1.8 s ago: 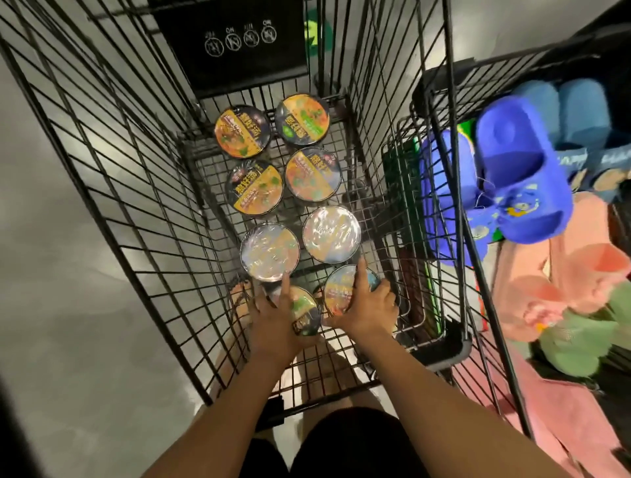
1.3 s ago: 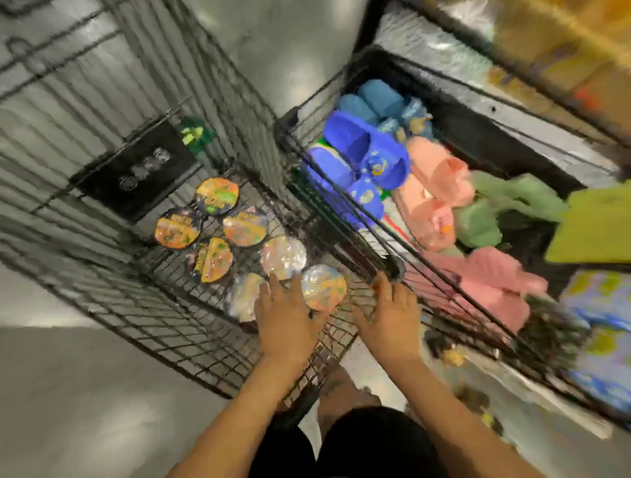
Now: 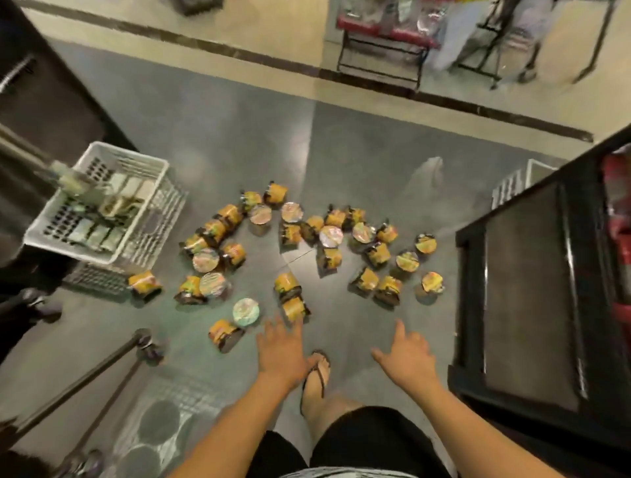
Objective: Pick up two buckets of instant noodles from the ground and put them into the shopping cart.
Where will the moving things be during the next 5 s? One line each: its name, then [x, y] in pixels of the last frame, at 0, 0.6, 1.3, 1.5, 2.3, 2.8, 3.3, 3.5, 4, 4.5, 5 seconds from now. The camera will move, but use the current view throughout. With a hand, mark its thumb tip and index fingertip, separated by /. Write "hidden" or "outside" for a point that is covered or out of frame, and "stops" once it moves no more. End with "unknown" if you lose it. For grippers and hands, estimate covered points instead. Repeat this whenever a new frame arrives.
yellow instant noodle bucket: [407, 262] [407, 262] [407, 262] [407, 262] [408, 261] [416, 255] [430, 226] [435, 216] [410, 232] [317, 302] outside
yellow instant noodle bucket: [432, 284] [432, 284] [432, 284] [432, 284] [431, 282] [438, 278] [468, 243] [479, 227] [489, 218] [398, 257] [241, 352]
left hand: [321, 352]/[297, 309] [355, 284]/[344, 250] [408, 256]/[400, 226] [426, 266]/[417, 238] [412, 274]/[410, 248] [422, 270]/[416, 242] [442, 245]/[427, 209] [450, 234]/[429, 196] [437, 251]/[398, 212] [353, 309]/[292, 281] [225, 450]/outside
right hand: [371, 344]/[403, 316] [412, 297]/[443, 291] [448, 270]/[468, 275] [457, 279]/[476, 279] [416, 284]/[445, 280] [426, 282]/[449, 274] [455, 249]/[477, 238] [463, 237]/[488, 219] [479, 236]/[491, 204] [398, 285]/[391, 239] [259, 384]/[225, 327]

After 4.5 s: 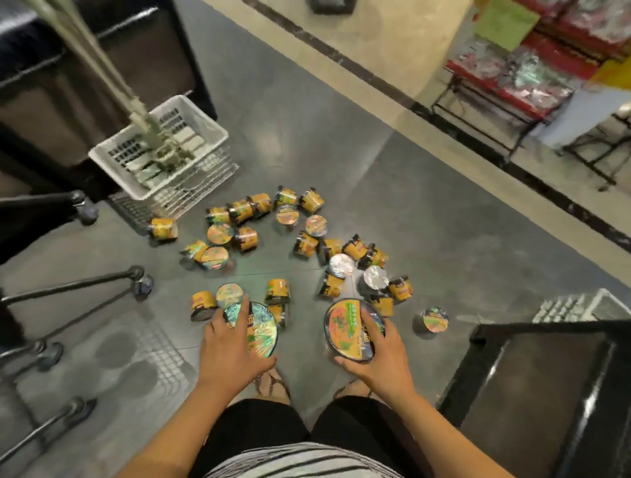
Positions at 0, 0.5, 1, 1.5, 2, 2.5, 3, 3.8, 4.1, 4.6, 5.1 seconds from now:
yellow instant noodle bucket: [250, 329] [34, 427] outside outside outside outside outside outside stops
yellow instant noodle bucket: [354, 329] [143, 339] outside outside outside outside outside outside stops
left hand: [280, 355]/[241, 296] [83, 419]/outside outside outside outside outside outside outside outside outside [188, 307]/[188, 271]
right hand: [335, 358]/[361, 307] [132, 380]/[151, 307] outside outside outside outside outside outside outside [134, 392]/[176, 365] [261, 364]/[298, 365]

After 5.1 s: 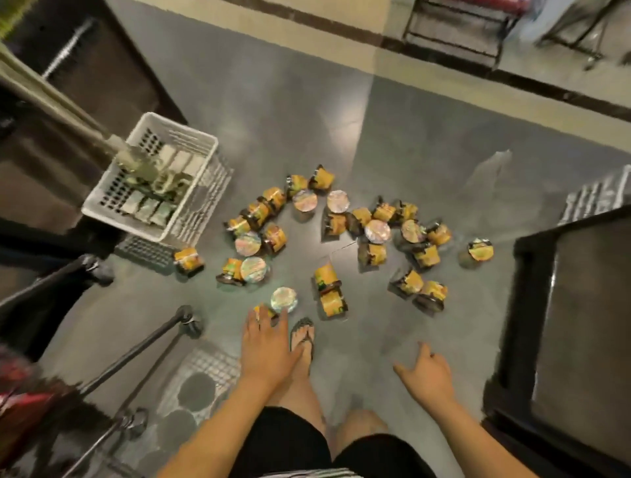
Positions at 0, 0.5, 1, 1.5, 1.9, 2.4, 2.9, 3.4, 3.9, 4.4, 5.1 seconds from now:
yellow instant noodle bucket: [377, 232] [377, 232] [377, 232] [377, 232] [377, 229] [387, 220] [395, 220] [346, 343] outside outside outside
yellow instant noodle bucket: [413, 232] [413, 232] [413, 232] [413, 232] [410, 229] [424, 221] [465, 208] [440, 286] [240, 432] outside outside
left hand: [306, 339]/[282, 303] [390, 260]/[362, 228] [424, 234]/[398, 212] [390, 235]/[376, 215] [390, 239]/[380, 216] [401, 233]/[388, 205] [430, 226]/[384, 205] [393, 339]/[326, 317] outside outside outside
right hand: [393, 361]/[422, 347] [474, 283]/[497, 279] [493, 246]/[512, 241] [402, 236]/[422, 219] [397, 237]/[417, 218] [411, 230]/[427, 209] [452, 217]/[467, 192] [432, 322]/[426, 260] outside/[223, 394] outside outside

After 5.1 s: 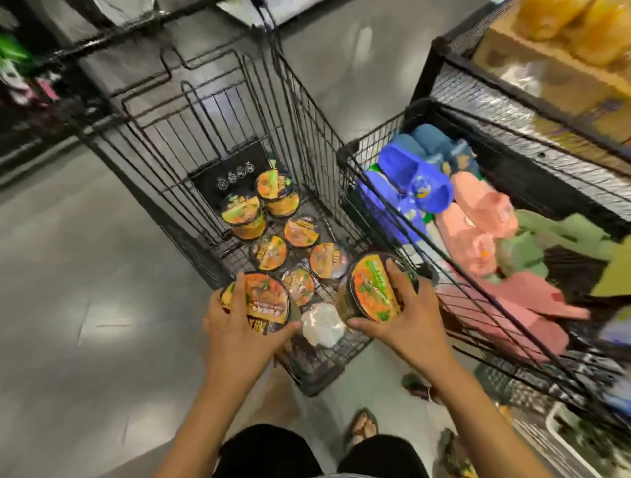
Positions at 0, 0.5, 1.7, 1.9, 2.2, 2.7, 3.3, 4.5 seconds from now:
yellow instant noodle bucket: [256, 304] [257, 236] [261, 239] [261, 239] [261, 239] hidden hidden hidden
yellow instant noodle bucket: [378, 289] [308, 208] [300, 213] [300, 213] [300, 213] hidden hidden hidden
left hand: [299, 320]/[237, 268] [284, 240]/[252, 226] [313, 247]/[307, 218] [353, 298]/[358, 255] [469, 443]/[482, 387] outside outside outside
right hand: [351, 321]/[388, 262] [287, 224]/[316, 193] [326, 261]/[355, 261] [363, 330]/[392, 329] [463, 462]/[502, 470] outside outside outside

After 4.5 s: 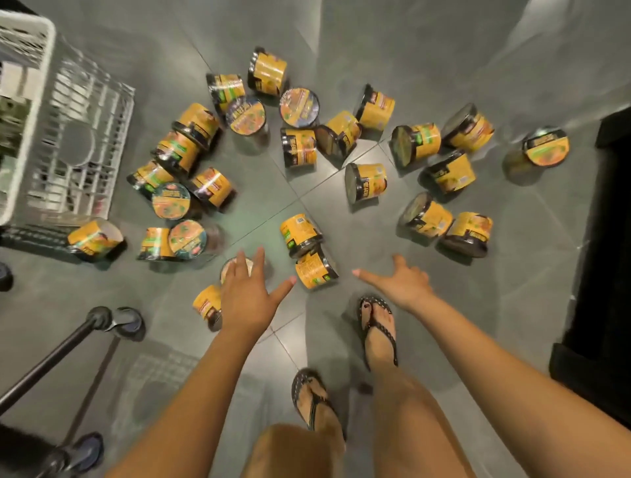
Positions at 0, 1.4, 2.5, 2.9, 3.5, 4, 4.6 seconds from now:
yellow instant noodle bucket: [301, 235] [281, 227] [282, 226] [283, 230] [250, 309] hidden hidden
yellow instant noodle bucket: [315, 268] [321, 244] [328, 235] [345, 228] [344, 279] hidden hidden
left hand: [294, 277]/[257, 247] [262, 220]/[259, 212] [299, 244]/[277, 204] [302, 244]/[270, 210] [293, 335]/[222, 275] unknown
right hand: [353, 270]/[392, 252] [312, 258]/[316, 227] [313, 256]/[324, 214] [326, 243]/[357, 204] [319, 322]/[354, 235] unknown

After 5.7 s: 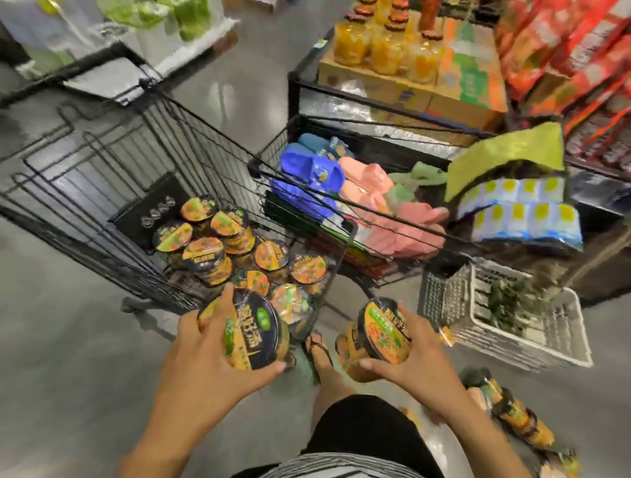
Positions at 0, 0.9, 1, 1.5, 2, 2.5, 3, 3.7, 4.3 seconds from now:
yellow instant noodle bucket: [246, 330] [244, 274] [244, 276] [243, 268] [243, 274] [243, 274] hidden hidden hidden
yellow instant noodle bucket: [380, 335] [272, 241] [269, 243] [268, 232] [274, 241] [274, 241] hidden hidden hidden
left hand: [286, 365]/[226, 278] [265, 257]/[224, 262] [268, 258]/[220, 260] [265, 251]/[224, 256] [335, 303]/[316, 270] outside/[464, 415] outside outside outside
right hand: [364, 363]/[397, 297] [271, 255]/[268, 223] [269, 258]/[263, 226] [281, 243]/[283, 215] [354, 303]/[369, 284] outside outside outside outside

